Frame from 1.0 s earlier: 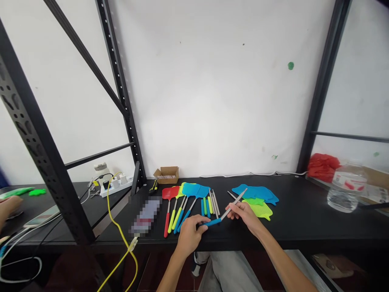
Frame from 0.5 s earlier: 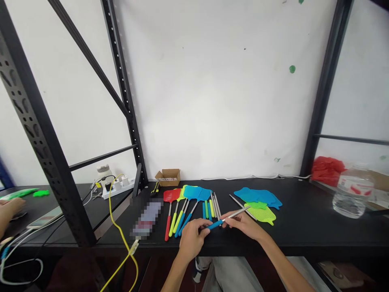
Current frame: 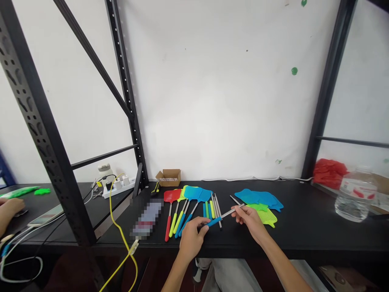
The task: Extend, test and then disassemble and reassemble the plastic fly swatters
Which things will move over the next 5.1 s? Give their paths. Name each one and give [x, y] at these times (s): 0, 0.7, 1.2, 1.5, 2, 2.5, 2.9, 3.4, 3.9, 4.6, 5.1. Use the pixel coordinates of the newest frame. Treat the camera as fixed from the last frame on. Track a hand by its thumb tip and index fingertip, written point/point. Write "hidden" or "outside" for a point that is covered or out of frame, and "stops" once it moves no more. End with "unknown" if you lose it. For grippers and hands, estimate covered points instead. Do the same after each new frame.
blue plastic swatter handle: [211, 223] [209, 222] [206, 224] [206, 225] [204, 229] [204, 225] [203, 228] [203, 227] [203, 229] stops
telescopic metal rod: [233, 211] [232, 213] [229, 216] [230, 218] [225, 221] [222, 214] [222, 218] stops
blue plastic swatter head: [261, 197] [261, 197] [261, 197] [261, 197] [261, 197] [253, 196] [252, 193] [254, 193] [249, 204] [248, 200] [246, 200]
left hand: [206, 226]/[210, 221] [208, 223]/[212, 220] [207, 224]/[211, 224] [207, 222]/[211, 229] [213, 228]/[215, 227] [209, 222]/[213, 223] [210, 225]/[213, 225] [210, 224]/[213, 224] [210, 224]/[213, 224] [210, 224]/[213, 226] [210, 224]/[211, 232]
right hand: [236, 206]/[232, 210] [233, 210]/[231, 210] [232, 213]/[236, 220] [231, 213]/[236, 225] [228, 215]/[231, 228] [249, 193]/[251, 194] [250, 201]/[258, 198] [247, 198]/[249, 198] [240, 208]/[240, 208] stops

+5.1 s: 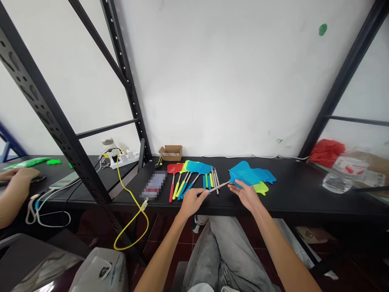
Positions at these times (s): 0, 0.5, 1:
telescopic metal rod: [219, 187] [218, 186] [186, 177]
blue plastic swatter head: [243, 172] [241, 172] [195, 165]
left hand: [208, 190]/[209, 197] [208, 189]/[210, 194] [181, 188]/[186, 180]
right hand: [235, 180]/[236, 181] [232, 181]/[228, 181] [232, 181]/[226, 180]

